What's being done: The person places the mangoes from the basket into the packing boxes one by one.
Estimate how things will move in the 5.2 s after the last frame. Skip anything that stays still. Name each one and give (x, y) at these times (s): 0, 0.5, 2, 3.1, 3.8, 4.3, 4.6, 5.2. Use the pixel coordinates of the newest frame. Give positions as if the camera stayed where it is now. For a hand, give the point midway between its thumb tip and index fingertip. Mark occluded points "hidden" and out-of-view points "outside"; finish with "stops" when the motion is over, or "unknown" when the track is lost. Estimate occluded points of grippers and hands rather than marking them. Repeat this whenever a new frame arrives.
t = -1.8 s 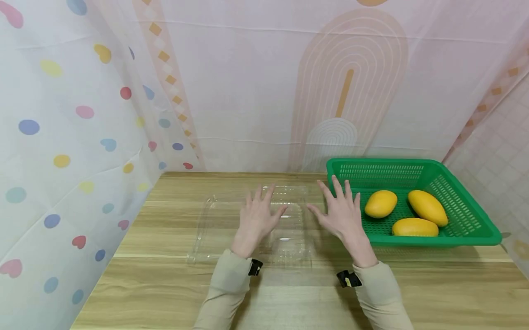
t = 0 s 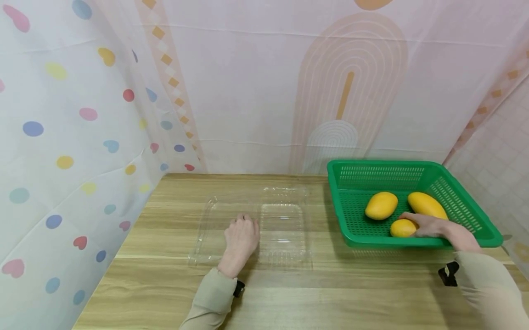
yellow mango: (410, 228) (405, 222) (295, 197) (274, 216) (272, 215) stops
right hand: (387, 229) (380, 222) (276, 198) (259, 220) (260, 210) (279, 194) (311, 184) (352, 200)

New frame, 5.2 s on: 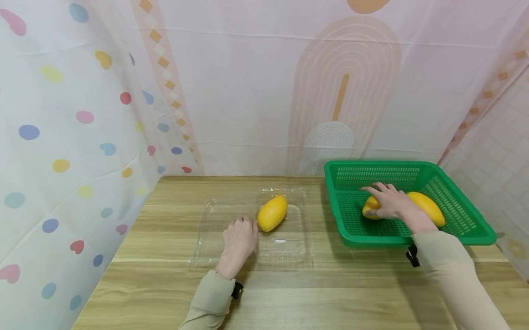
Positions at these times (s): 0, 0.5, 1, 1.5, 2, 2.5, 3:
yellow mango: (376, 206) (375, 207) (374, 214) (373, 214) (372, 206) (364, 198) (351, 194)
right hand: (349, 200) (358, 209) (356, 218) (357, 217) (354, 208) (348, 199) (334, 195)

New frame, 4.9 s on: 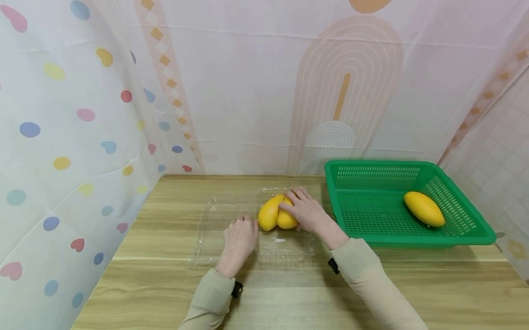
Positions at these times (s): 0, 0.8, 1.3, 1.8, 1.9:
yellow mango: (288, 215) (290, 224) stops
right hand: (276, 217) (279, 220) (282, 207) (316, 194) (328, 192)

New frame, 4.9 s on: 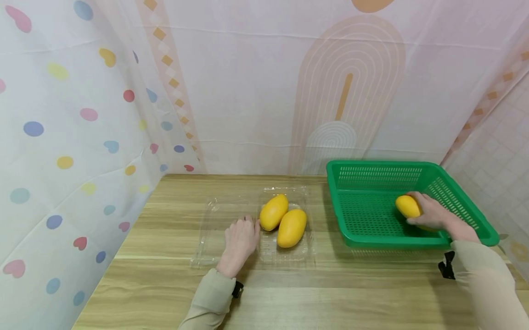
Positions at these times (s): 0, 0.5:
yellow mango: (412, 209) (404, 202)
right hand: (391, 206) (382, 199)

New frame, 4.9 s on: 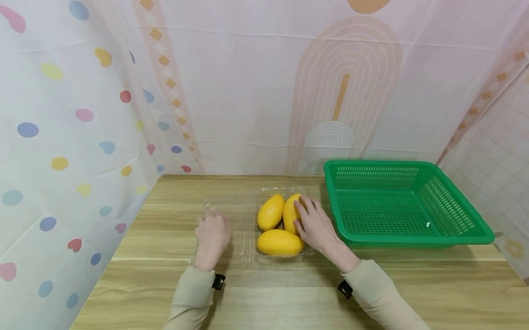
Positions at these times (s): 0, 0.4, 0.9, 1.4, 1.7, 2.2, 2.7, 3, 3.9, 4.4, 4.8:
clear plastic clamshell box: (252, 229) (252, 229) (253, 229) (253, 227) (254, 225) (260, 225) (272, 225) (277, 224) stops
left hand: (211, 218) (187, 229) (189, 234) (182, 226) (186, 218) (200, 203) (226, 188) (235, 191) (245, 207) (245, 211) (246, 213)
right hand: (282, 210) (282, 211) (284, 209) (290, 208) (292, 209) (292, 208) (295, 205) (297, 203) (298, 205) (296, 218) (299, 237)

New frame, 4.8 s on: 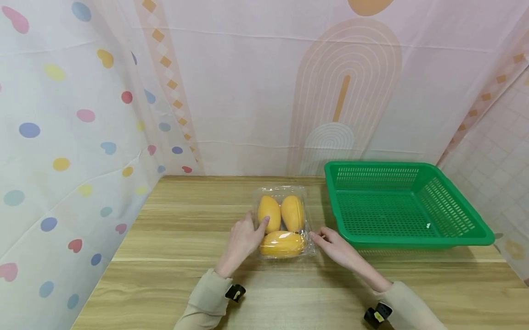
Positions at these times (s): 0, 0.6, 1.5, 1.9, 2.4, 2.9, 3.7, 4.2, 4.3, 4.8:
clear plastic clamshell box: (281, 224) (282, 224) (281, 224) (277, 225) (277, 225) (277, 225) (278, 233) stops
left hand: (247, 213) (247, 213) (248, 213) (245, 215) (244, 215) (246, 216) (246, 227) stops
right hand: (300, 237) (298, 250) (296, 251) (290, 252) (296, 228) (294, 199) (283, 198) stops

